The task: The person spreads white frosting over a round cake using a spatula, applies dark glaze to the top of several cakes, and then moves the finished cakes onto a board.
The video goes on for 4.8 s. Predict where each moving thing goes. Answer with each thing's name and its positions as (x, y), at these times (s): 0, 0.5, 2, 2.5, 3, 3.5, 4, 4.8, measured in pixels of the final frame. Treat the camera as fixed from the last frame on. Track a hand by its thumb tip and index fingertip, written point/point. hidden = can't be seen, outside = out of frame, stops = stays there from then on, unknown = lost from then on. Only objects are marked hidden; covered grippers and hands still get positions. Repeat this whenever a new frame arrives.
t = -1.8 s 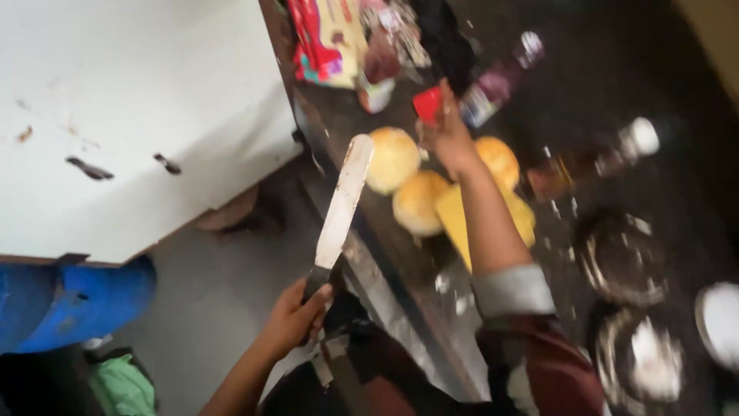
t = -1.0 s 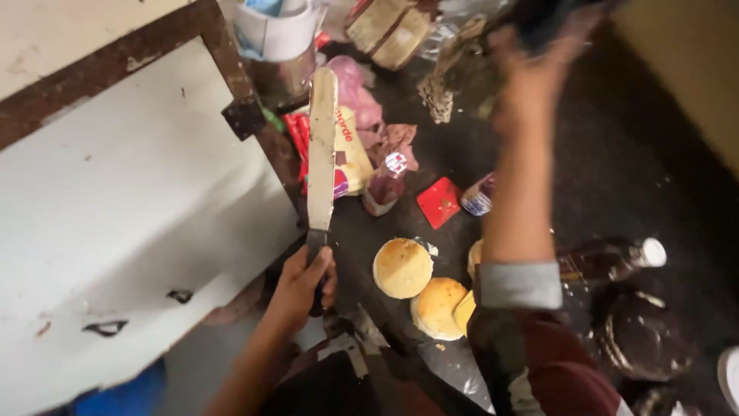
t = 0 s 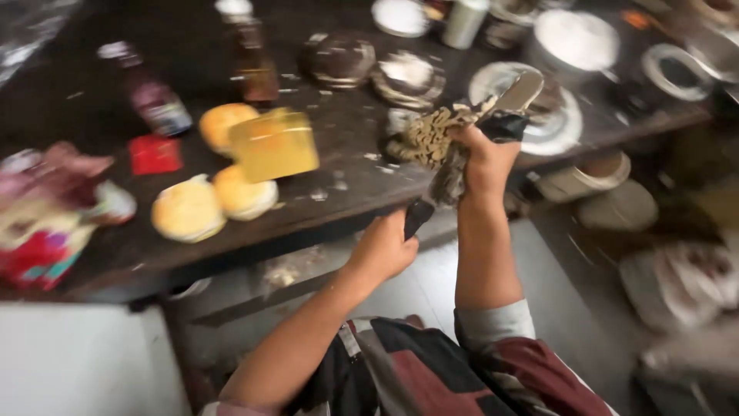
metal spatula with black handle: (464, 162) (592, 278) (670, 160) (700, 114) (641, 118) (720, 105) outside (730, 107)
black and beige patterned cloth: (453, 136) (718, 258) outside stops
round grey cake turntable: (525, 110) (525, 110) (525, 110) (525, 110) (576, 153) (593, 142) stops
left hand: (413, 235)/(413, 216) (511, 293)/(519, 279) (661, 210)/(648, 197) (609, 222)/(596, 207) (528, 210)/(502, 186) (552, 190)/(518, 153) (548, 187)/(518, 159) (538, 183)/(513, 155)
right hand: (462, 126)/(472, 112) outside outside (707, 123)/(698, 109) (649, 122)/(638, 115) outside/(725, 109) outside (733, 105)/(708, 103)

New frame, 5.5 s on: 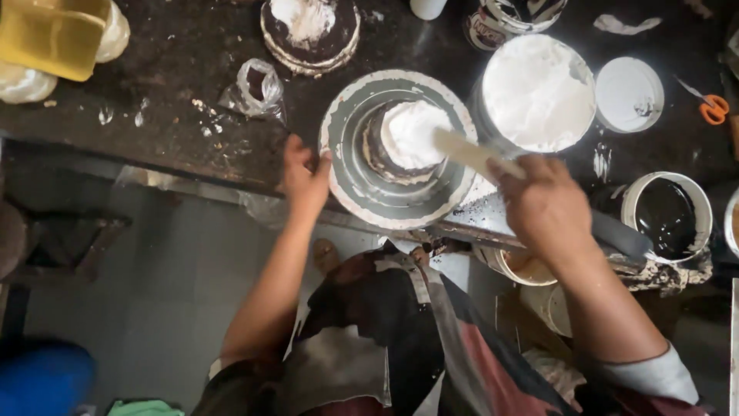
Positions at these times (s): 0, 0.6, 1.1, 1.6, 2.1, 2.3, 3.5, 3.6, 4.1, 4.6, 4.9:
metal spatula with black handle: (520, 183) (534, 191) (522, 204) (529, 199) (499, 181) (479, 182) (476, 191) (470, 204) (530, 102) (580, 99) (491, 148)
round grey cake turntable: (398, 150) (409, 152) (407, 150) (408, 148) (402, 147) (397, 151) (401, 144) (393, 145) (368, 148) (380, 152) (405, 156)
small round chocolate layer cake: (406, 141) (411, 146) (409, 143) (413, 139) (406, 136) (400, 142) (402, 133) (400, 135) (383, 137) (383, 137) (409, 149)
left hand: (326, 159)/(297, 141) (340, 167)/(326, 158) (331, 156)/(321, 150) (344, 165)/(343, 164) (383, 227)/(388, 226) (324, 189)/(327, 190) (367, 216)/(371, 213) (336, 198)/(344, 194) (321, 196)/(322, 192) (327, 193)/(333, 185) (373, 213)/(375, 190)
right hand: (508, 196)/(492, 170) (512, 205)/(507, 188) (512, 207)/(508, 190) (511, 209)/(507, 185) (502, 202)/(499, 175) (489, 205)/(486, 177) (488, 217)/(474, 191) (513, 219)/(486, 195) (536, 100)/(531, 101) (600, 114)/(587, 100) (461, 195)/(447, 187)

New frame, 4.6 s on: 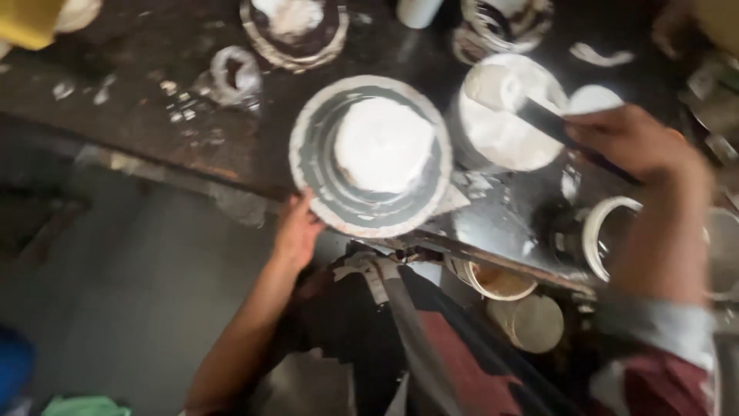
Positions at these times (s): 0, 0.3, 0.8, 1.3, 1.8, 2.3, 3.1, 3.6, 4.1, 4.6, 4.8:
metal spatula with black handle: (554, 125) (483, 158) (427, 142) (409, 158) (600, 91) (547, 128) (564, 145) (436, 139) (415, 152) (422, 146) (403, 74)
round grey cake turntable: (369, 156) (401, 157) (406, 165) (400, 168) (390, 169) (383, 163) (398, 167) (414, 159) (410, 162) (414, 165) (409, 170)
small round chocolate layer cake: (383, 144) (401, 154) (385, 171) (382, 169) (399, 160) (399, 160) (399, 160) (395, 158) (388, 164) (388, 163) (398, 172)
left hand: (309, 193)/(315, 186) (355, 217)/(358, 194) (363, 225)/(364, 210) (361, 234)/(363, 215) (337, 219)/(333, 203) (330, 211)/(329, 199) (340, 203)/(341, 191) (367, 213)/(368, 197) (371, 221)/(375, 205) (368, 216)/(373, 203) (380, 239)/(389, 220)
right hand: (571, 140)/(559, 127) (452, 201)/(437, 193) (401, 202)/(374, 180) (384, 206)/(364, 194) (615, 93)/(616, 93) (547, 126)/(543, 131) (571, 144)/(557, 136) (397, 183)/(375, 177) (385, 192)/(356, 198) (395, 200)/(379, 202) (390, 105)/(397, 98)

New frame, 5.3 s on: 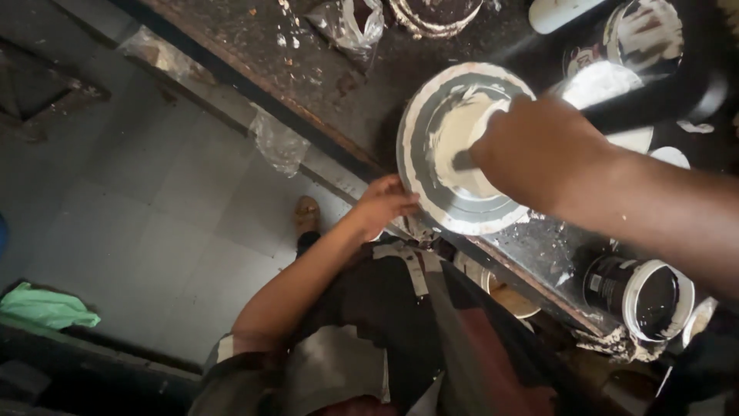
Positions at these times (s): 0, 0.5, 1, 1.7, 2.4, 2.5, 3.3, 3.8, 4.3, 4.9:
metal spatula with black handle: (566, 125) (559, 125) (608, 112) (528, 142) (522, 185) (521, 197) (515, 139) (510, 141) (505, 151) (574, 91)
round grey cake turntable: (473, 149) (472, 151) (432, 150) (425, 148) (448, 148) (449, 154) (437, 150) (427, 156) (429, 160) (398, 149)
small round chocolate layer cake: (478, 143) (480, 145) (485, 148) (485, 148) (485, 148) (485, 148) (445, 146) (438, 150) (440, 152) (430, 148)
left hand: (417, 197)/(420, 182) (411, 195)/(412, 181) (374, 190)/(358, 162) (369, 184)/(347, 158) (380, 184)/(366, 154) (382, 188)/(368, 160) (376, 190)/(377, 173) (368, 193)/(370, 176) (369, 196)/(372, 176) (331, 190)/(331, 169)
right hand: (498, 153)/(456, 160) (502, 174)/(479, 169) (626, 124)/(616, 116) (534, 137)/(524, 139) (532, 214)/(523, 184) (525, 209)/(513, 187) (471, 165)/(424, 151) (465, 174)/(449, 160) (454, 181)/(441, 166) (598, 113)/(594, 112)

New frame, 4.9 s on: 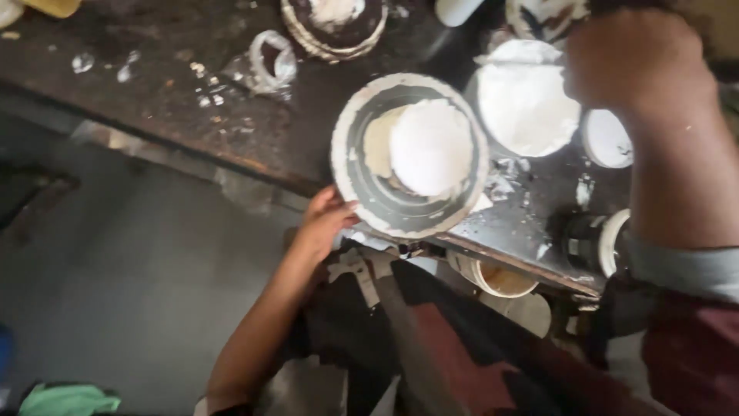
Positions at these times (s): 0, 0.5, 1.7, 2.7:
metal spatula with black handle: (566, 60) (500, 133) (512, 135) (445, 135)
round grey cake turntable: (409, 155) (393, 166) (390, 160) (420, 178)
small round chocolate layer cake: (427, 148) (427, 148) (427, 148) (408, 182)
left hand: (354, 206)/(352, 187) (333, 204)/(333, 191) (334, 201)/(333, 187) (362, 221)/(369, 203)
right hand: (596, 76)/(594, 74) (498, 131)/(494, 135) (519, 140)/(507, 127) (413, 184)/(376, 174)

